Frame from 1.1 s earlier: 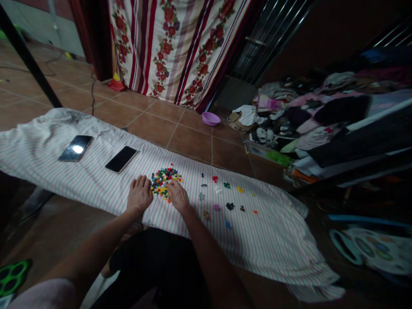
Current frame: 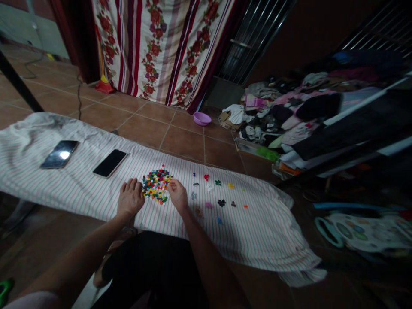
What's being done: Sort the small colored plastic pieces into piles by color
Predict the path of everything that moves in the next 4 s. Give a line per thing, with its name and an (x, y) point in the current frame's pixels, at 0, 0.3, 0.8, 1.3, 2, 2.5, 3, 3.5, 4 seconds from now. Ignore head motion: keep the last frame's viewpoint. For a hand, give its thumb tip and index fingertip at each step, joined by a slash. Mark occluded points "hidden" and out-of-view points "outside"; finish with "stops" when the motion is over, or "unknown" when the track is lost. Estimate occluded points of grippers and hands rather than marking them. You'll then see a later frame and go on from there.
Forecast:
small yellow plastic piece: (171, 184) (178, 182) (222, 186) (227, 186) (233, 185) stops
right hand: (169, 185)/(168, 183) (178, 185)/(176, 183) (221, 189)/(218, 186) unknown

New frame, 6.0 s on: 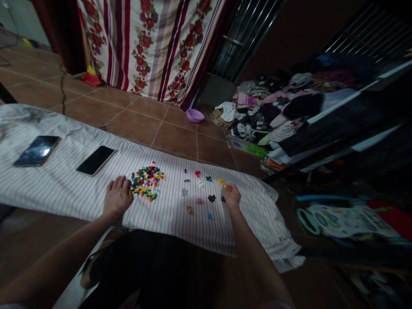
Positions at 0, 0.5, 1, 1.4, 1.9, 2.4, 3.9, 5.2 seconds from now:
small yellow plastic piece: (212, 185) (218, 185) (223, 184) (221, 182) (219, 182) (219, 182) hidden hidden
small tan plastic piece: hidden hidden hidden hidden hidden hidden (180, 195) (185, 207)

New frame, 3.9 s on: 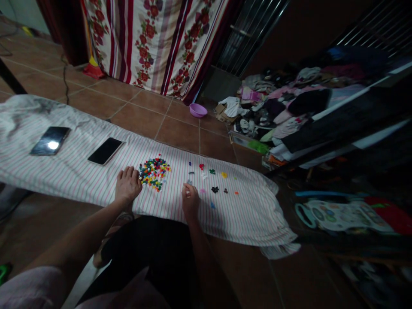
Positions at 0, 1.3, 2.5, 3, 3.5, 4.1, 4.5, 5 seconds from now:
small tan plastic piece: (186, 185) (190, 197) (193, 199) (193, 199) (193, 199) hidden hidden hidden
small beige plastic piece: hidden hidden hidden hidden hidden (160, 174) (163, 175) (170, 175)
right hand: (185, 189)/(183, 185) (189, 198)/(187, 194) (165, 182)/(161, 179) (162, 178)/(158, 176) (159, 177)/(157, 178) (161, 177)/(156, 177) (165, 177)/(161, 175) (173, 177)/(168, 175)

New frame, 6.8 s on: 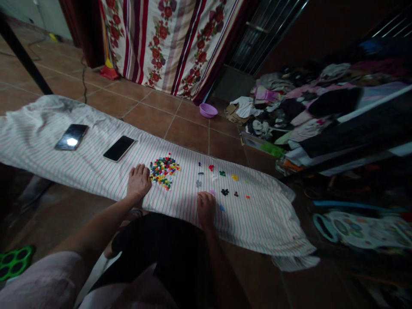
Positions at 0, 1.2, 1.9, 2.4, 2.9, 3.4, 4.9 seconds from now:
small white plastic piece: hidden hidden (170, 170) (202, 172) (216, 174) (213, 176) (212, 174)
right hand: (200, 197)/(197, 195) (169, 174)/(168, 174) (171, 173)/(169, 173) (203, 175)/(200, 172) (219, 178)/(215, 175) (215, 179)/(212, 175) (166, 173)/(162, 171)

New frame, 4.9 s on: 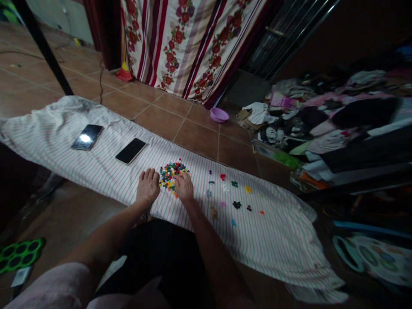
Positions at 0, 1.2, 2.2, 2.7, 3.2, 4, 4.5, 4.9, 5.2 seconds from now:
small brown plastic piece: hidden hidden (176, 177) (233, 196) (251, 208) stops
right hand: (176, 180)/(171, 177) (169, 174)/(169, 176) (175, 178)/(176, 179) (232, 198)/(230, 194) (255, 212)/(250, 206) (252, 210)/(248, 203) (193, 187)/(188, 183) (165, 182)/(161, 180) (165, 182)/(163, 179)

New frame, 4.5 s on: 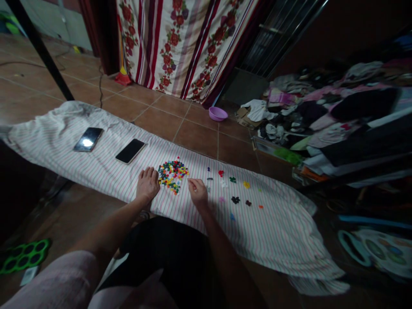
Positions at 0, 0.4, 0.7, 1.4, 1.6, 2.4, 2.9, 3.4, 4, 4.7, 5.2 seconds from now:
small brown plastic piece: hidden hidden hidden hidden hidden (178, 179) (230, 196) (252, 207) (254, 207) (248, 204) (248, 204)
right hand: (191, 184)/(186, 180) (165, 180)/(161, 178) (165, 180)/(163, 178) (165, 179)/(164, 178) (165, 179)/(164, 178) (177, 182)/(173, 179) (228, 199)/(225, 195) (252, 212)/(250, 207) (251, 212)/(248, 207) (240, 200)/(237, 195) (168, 183)/(163, 180)

